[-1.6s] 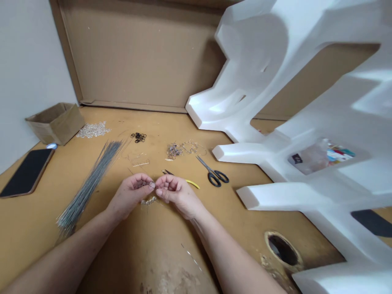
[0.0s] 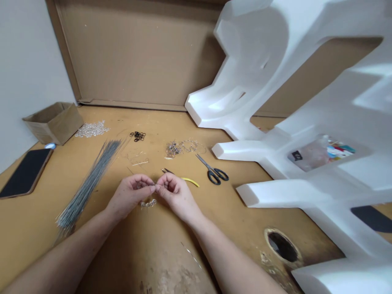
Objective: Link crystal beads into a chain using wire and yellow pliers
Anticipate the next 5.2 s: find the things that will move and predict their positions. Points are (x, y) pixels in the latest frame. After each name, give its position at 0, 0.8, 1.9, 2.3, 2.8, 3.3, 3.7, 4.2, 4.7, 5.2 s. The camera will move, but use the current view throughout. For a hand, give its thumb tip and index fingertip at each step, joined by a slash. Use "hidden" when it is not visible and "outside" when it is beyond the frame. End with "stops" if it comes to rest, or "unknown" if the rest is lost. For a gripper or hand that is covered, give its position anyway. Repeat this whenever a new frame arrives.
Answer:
left hand: (156, 186)/(153, 186) (155, 189)/(151, 186) (157, 189)/(153, 187) (156, 188)/(153, 187) (156, 187)/(154, 188) (155, 187)/(152, 187) (153, 186)/(152, 185) (153, 182)/(151, 186) (152, 184)/(146, 192) (155, 185)/(151, 183)

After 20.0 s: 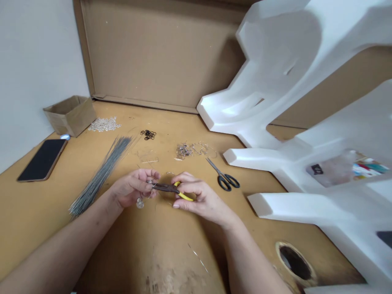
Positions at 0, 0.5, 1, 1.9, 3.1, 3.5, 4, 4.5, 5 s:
crystal bead chain on wire: (143, 195) (142, 196) (143, 192) (148, 191) (157, 187) (148, 175) (144, 173) (141, 172) (144, 173)
yellow-handled pliers: (177, 190) (178, 190) (181, 189) (182, 177) (184, 176) (176, 183) (173, 183) (171, 186) (171, 190)
left hand: (154, 189)/(158, 178) (154, 190)/(157, 178) (157, 186)/(153, 173) (163, 186)/(157, 175) (163, 180)/(160, 181) (153, 168)/(150, 169) (151, 169)/(151, 171) (148, 169)/(149, 174) (147, 172)/(151, 177)
right hand: (172, 206)/(177, 205) (171, 203)/(176, 203) (172, 195)/(181, 202) (175, 181)/(179, 188) (173, 179)/(175, 186) (169, 186)/(174, 196) (166, 186)/(178, 198) (165, 186)/(177, 200) (163, 190)/(177, 206)

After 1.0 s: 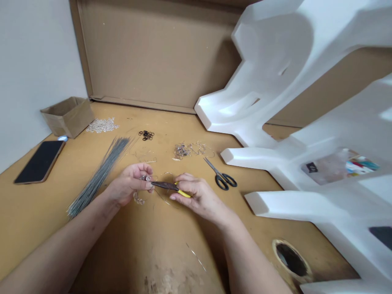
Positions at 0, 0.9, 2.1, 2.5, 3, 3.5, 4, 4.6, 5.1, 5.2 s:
crystal bead chain on wire: (141, 192) (146, 191) (155, 187) (146, 175) (142, 173) (138, 172) (142, 173) (146, 174) (155, 186) (158, 189)
yellow-handled pliers: (177, 189) (178, 177) (180, 175) (172, 182) (169, 183) (168, 186) (167, 190) (190, 176) (188, 180) (194, 184)
left hand: (155, 186)/(151, 173) (161, 186)/(154, 175) (161, 180)/(157, 181) (151, 168)/(148, 169) (149, 170)/(149, 171) (145, 170)/(146, 174) (145, 172)/(148, 178) (144, 165)/(143, 167) (153, 173)/(151, 174) (156, 176)/(154, 177)
right hand: (169, 195)/(179, 201) (172, 181)/(177, 187) (171, 179)/(172, 185) (166, 186)/(172, 195) (164, 186)/(176, 198) (163, 186)/(175, 199) (160, 189)/(175, 205) (184, 176)/(191, 184) (182, 180)/(184, 184) (172, 180)/(172, 181)

